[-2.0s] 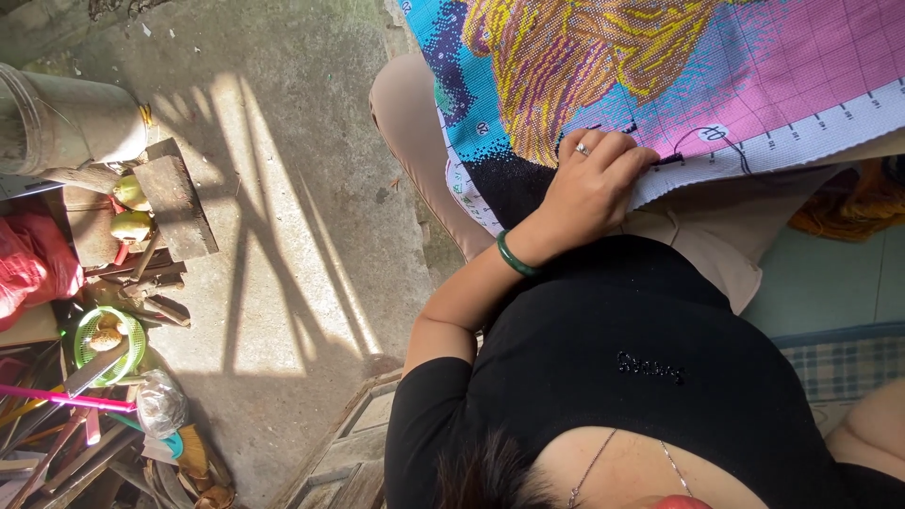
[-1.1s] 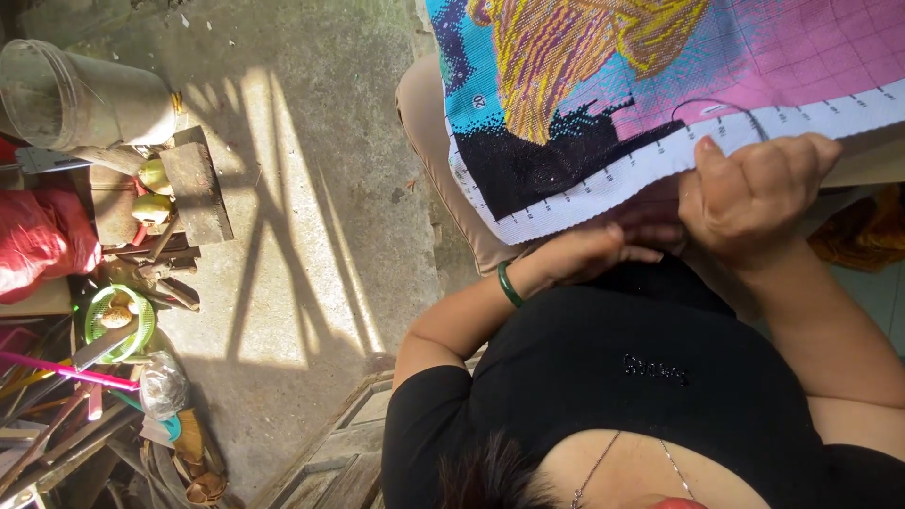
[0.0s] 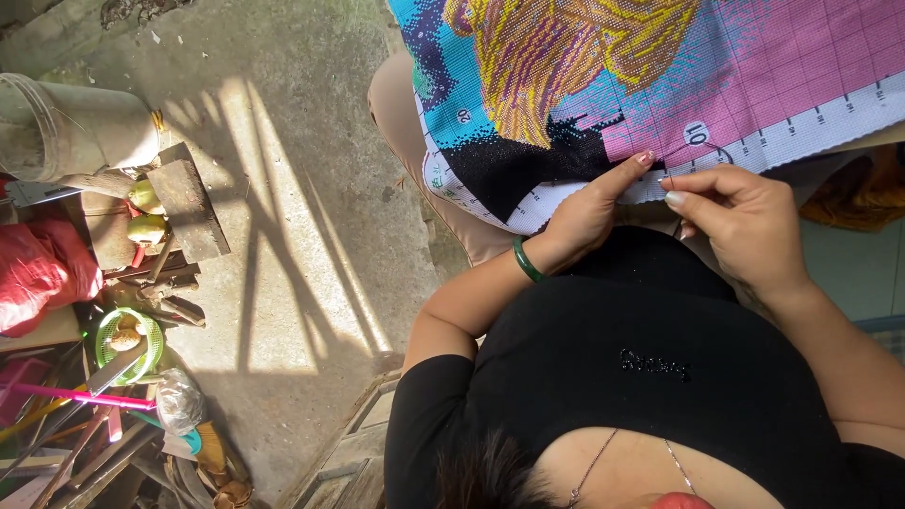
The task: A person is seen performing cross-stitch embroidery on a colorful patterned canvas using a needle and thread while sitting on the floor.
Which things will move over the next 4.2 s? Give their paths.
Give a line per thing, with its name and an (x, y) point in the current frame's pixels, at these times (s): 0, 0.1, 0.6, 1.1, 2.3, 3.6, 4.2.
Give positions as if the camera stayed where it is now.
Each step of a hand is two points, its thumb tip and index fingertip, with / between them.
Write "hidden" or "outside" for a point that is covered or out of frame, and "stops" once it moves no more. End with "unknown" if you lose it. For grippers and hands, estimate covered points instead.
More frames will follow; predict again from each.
needle with black thread: (665, 178) (663, 178) (657, 174) (656, 175) (645, 164) (764, 153) (660, 168)
right hand: (675, 200)/(668, 186) (673, 199)/(666, 181) (678, 190)/(667, 180) (682, 188)/(669, 179) (661, 164)/(708, 159) (867, 208)/(845, 195) (679, 183)/(674, 175)

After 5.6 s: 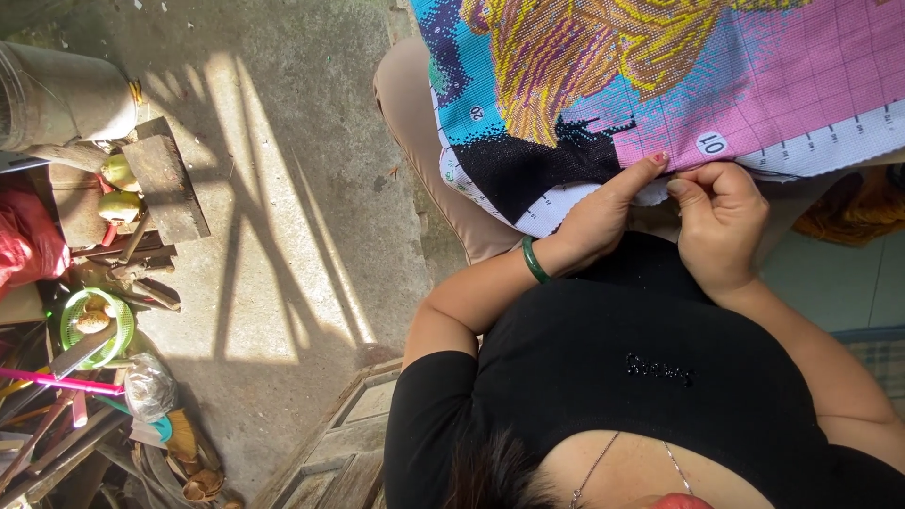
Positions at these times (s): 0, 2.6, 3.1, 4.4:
needle with black thread: (670, 174) (777, 179) (677, 175) (668, 173)
right hand: (676, 182)/(680, 183) (796, 194)/(792, 185) (686, 187)/(681, 177) (675, 177)/(680, 180)

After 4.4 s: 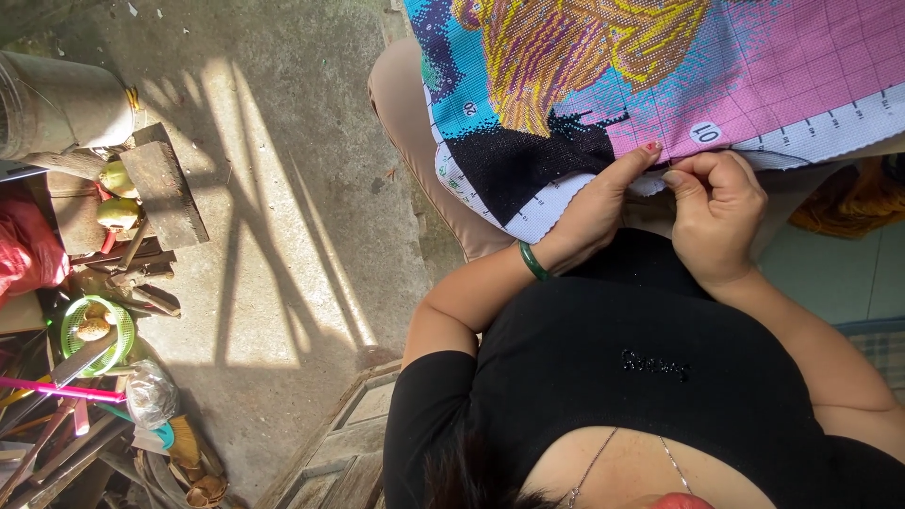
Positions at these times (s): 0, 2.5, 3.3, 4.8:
needle with black thread: (665, 168) (718, 152) (675, 168) (668, 163)
right hand: (672, 172)/(677, 175) (876, 174)/(860, 174) (685, 177)/(681, 169) (673, 171)/(677, 171)

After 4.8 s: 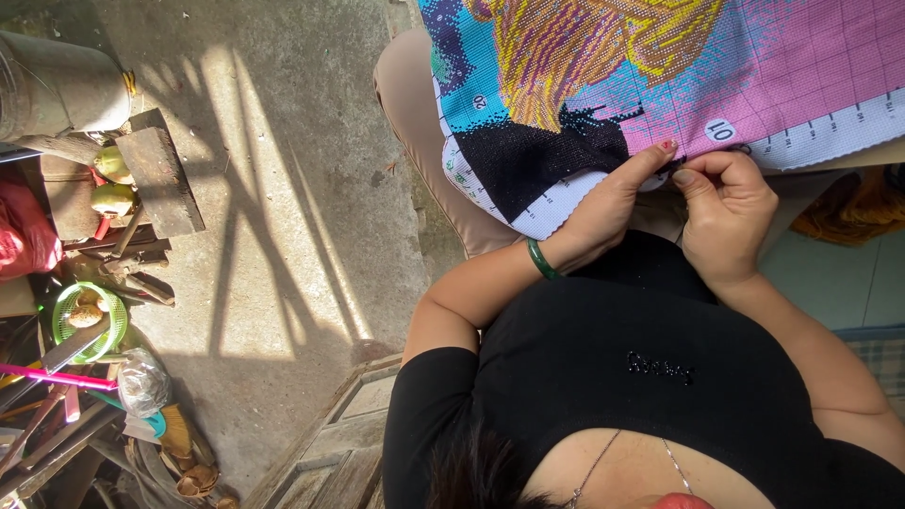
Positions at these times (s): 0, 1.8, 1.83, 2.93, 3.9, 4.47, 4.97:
needle with black thread: (676, 164) hidden hidden (680, 166) (673, 165) (686, 148) (732, 148)
left hand: (662, 151)/(686, 158) (668, 162)/(678, 147) (663, 161)/(676, 147) (661, 161)/(691, 171) (660, 149)/(682, 161) (662, 169)/(689, 159) (667, 159)/(674, 147)

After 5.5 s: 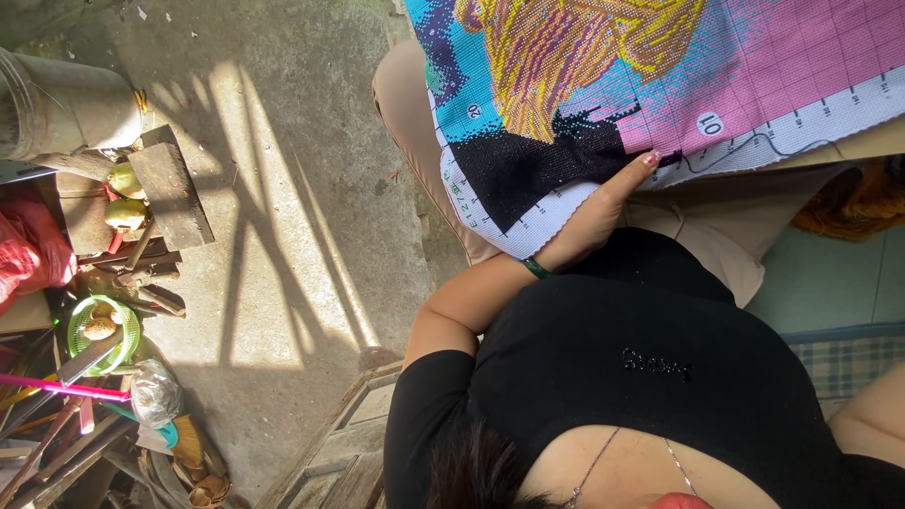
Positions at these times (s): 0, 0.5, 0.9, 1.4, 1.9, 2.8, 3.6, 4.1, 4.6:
needle with black thread: (764, 146) (668, 168) (667, 168) (665, 168) (660, 166) (669, 146) (667, 157) stops
left hand: (654, 166)/(658, 150) (650, 164)/(680, 171) (646, 167)/(678, 167) (655, 156)/(678, 181) (645, 152)/(669, 155) (650, 165)/(681, 160) (656, 155)/(655, 142) (647, 161)/(679, 168) (647, 160)/(681, 168)
right hand: (834, 183)/(830, 184) (679, 179)/(674, 169) (681, 176)/(675, 173) (670, 179)/(667, 172) (666, 170)/(671, 175) (679, 143)/(678, 144) unknown

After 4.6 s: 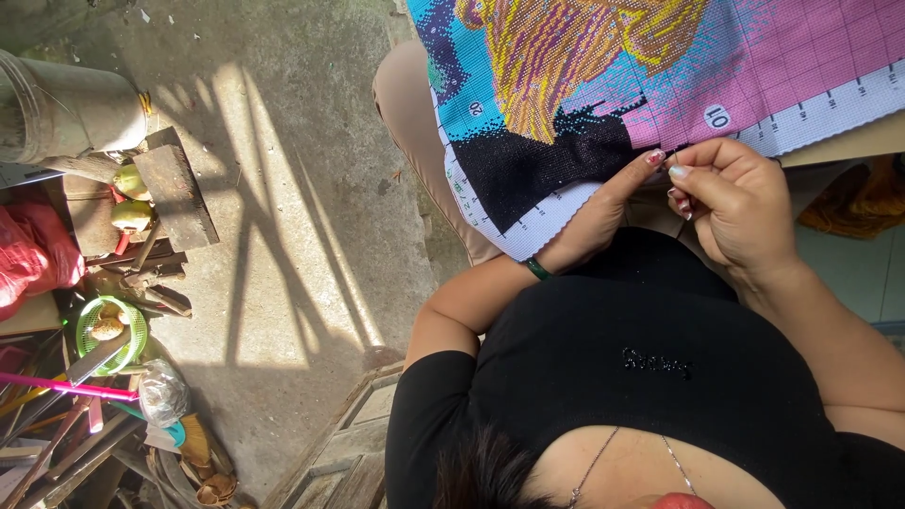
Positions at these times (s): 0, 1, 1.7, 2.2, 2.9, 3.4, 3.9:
needle with black thread: (669, 161) (661, 162) (712, 158) (694, 164) (671, 171) (670, 164) (672, 161)
left hand: (652, 159)/(686, 166) (646, 147)/(671, 152) (648, 168)/(669, 149) (646, 157)/(657, 140) (653, 156)/(689, 185) (654, 158)/(687, 166) (658, 158)/(687, 170)
right hand: (682, 173)/(677, 163) (668, 165)/(676, 170) (732, 146)/(728, 174) unknown

